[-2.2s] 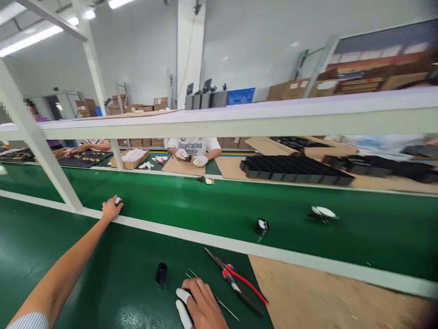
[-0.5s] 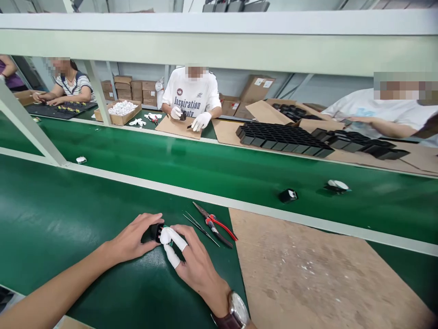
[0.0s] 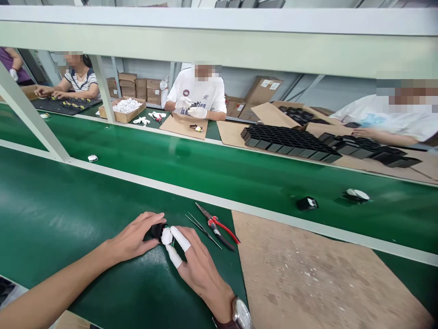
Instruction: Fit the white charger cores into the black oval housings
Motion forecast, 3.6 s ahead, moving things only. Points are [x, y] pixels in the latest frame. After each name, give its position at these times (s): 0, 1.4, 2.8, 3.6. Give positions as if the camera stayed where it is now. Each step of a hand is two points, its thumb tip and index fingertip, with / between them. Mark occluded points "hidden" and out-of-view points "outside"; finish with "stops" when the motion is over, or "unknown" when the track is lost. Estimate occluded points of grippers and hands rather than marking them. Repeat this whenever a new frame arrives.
black oval housing: [155, 232] [152, 241] [153, 214] [137, 160]
left hand: [157, 238]/[165, 215] [157, 243]/[166, 233] [151, 211]/[150, 211] [141, 161]/[140, 160]
right hand: [175, 245]/[170, 226] [172, 245]/[166, 237] [175, 242]/[168, 225] [175, 245]/[167, 235]

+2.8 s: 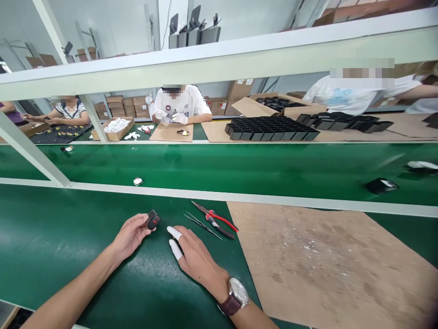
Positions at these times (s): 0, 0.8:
black oval housing: [153, 219] [132, 173]
left hand: [149, 216]/[149, 217] [135, 174]/[135, 173]
right hand: [175, 241]/[165, 226] [177, 245]/[168, 237]

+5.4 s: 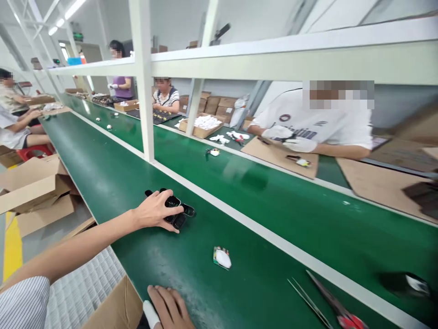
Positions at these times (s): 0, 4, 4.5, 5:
bunch of black oval housings: [173, 209] [177, 209] [170, 207] [162, 205]
left hand: [178, 235]/[182, 208] [159, 199]/[161, 188] unknown

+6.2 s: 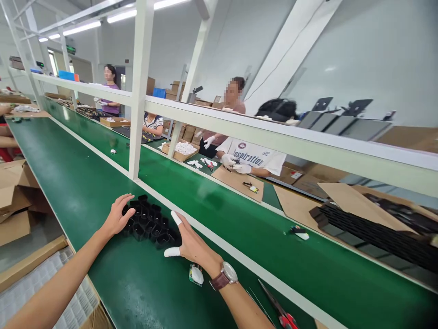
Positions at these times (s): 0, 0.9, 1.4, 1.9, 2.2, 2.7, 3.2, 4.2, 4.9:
white charger core: [196, 274] [216, 291] [229, 302] [244, 311] [244, 311] [244, 311] [242, 318] [255, 309] [255, 309]
bunch of black oval housings: [147, 222] [140, 214] stops
black oval housing: hidden [186, 237] [207, 272] [205, 270] [204, 273] [206, 278] [205, 278] [215, 294] [213, 299]
left hand: [134, 207]/[135, 197] [190, 246]/[188, 247] [209, 280]/[220, 265] [207, 283]/[218, 255] [204, 285]/[217, 256] [203, 289]/[218, 263] [204, 294]/[217, 262] [210, 302]/[229, 274] [213, 315]/[226, 280]
right hand: [165, 252]/[173, 210] [204, 289]/[205, 284] [215, 307]/[216, 305] [221, 314]/[226, 280] [225, 323]/[229, 282] outside/[231, 289] outside/[221, 300] [243, 328]/[247, 297] outside/[239, 314]

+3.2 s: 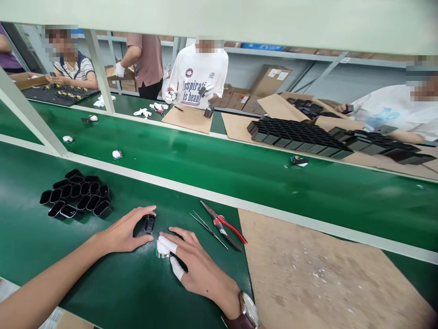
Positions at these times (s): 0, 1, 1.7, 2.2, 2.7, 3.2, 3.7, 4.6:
white charger core: [162, 248] [161, 242] [165, 240] [159, 237] [156, 245] stops
black oval housing: [146, 225] [152, 234] [153, 238] stops
white charger core: [117, 154] [117, 154] [117, 154] [117, 154] [117, 154] [149, 189] [153, 199] [153, 199]
metal tweezers: [210, 230] [210, 230] [210, 230] [210, 230] [210, 230] [210, 230] [210, 230] [169, 240]
left hand: [149, 236]/[156, 207] [152, 241]/[161, 213] [156, 248]/[163, 218] [154, 245]/[162, 221] [159, 248]/[164, 235] [157, 244]/[168, 230] [157, 245]/[166, 226] [158, 248]/[161, 236]
right hand: [176, 258]/[158, 236] [174, 248]/[170, 227] [172, 252]/[168, 241] [162, 249]/[158, 241] [178, 196]/[179, 182] [154, 191]/[152, 181] [201, 219]/[195, 210] [189, 252]/[178, 257]

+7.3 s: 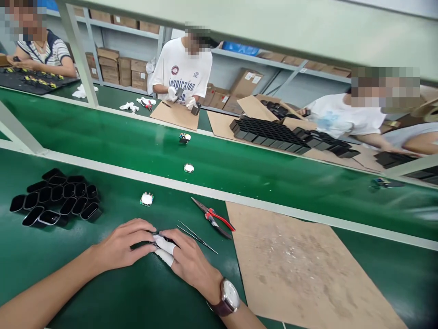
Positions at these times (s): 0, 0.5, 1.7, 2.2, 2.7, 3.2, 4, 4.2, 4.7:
white charger core: [156, 239] [159, 240] [158, 239] [159, 240] [160, 236] [149, 200] [134, 156] [127, 158] [139, 161]
black oval housing: [149, 243] [151, 242] [156, 242] [155, 243] [157, 238] [169, 244] [136, 160] [129, 160] [140, 164]
white charger core: [189, 168] [189, 168] [179, 185] [162, 206] stops
left hand: [153, 245]/[157, 242] [152, 246]/[156, 233] [152, 251]/[159, 222] [154, 251]/[158, 244] [158, 248]/[159, 250] [166, 236]/[164, 243] [136, 164]/[133, 157] [129, 160]/[123, 151] [92, 222]/[86, 216]
right hand: [162, 250]/[156, 240] [163, 250]/[162, 227] [181, 189]/[176, 182] [178, 229]/[171, 222] [178, 244]/[171, 233] [165, 255]/[173, 229] [201, 225]/[196, 223] [200, 226]/[193, 222] [173, 219]/[160, 212]

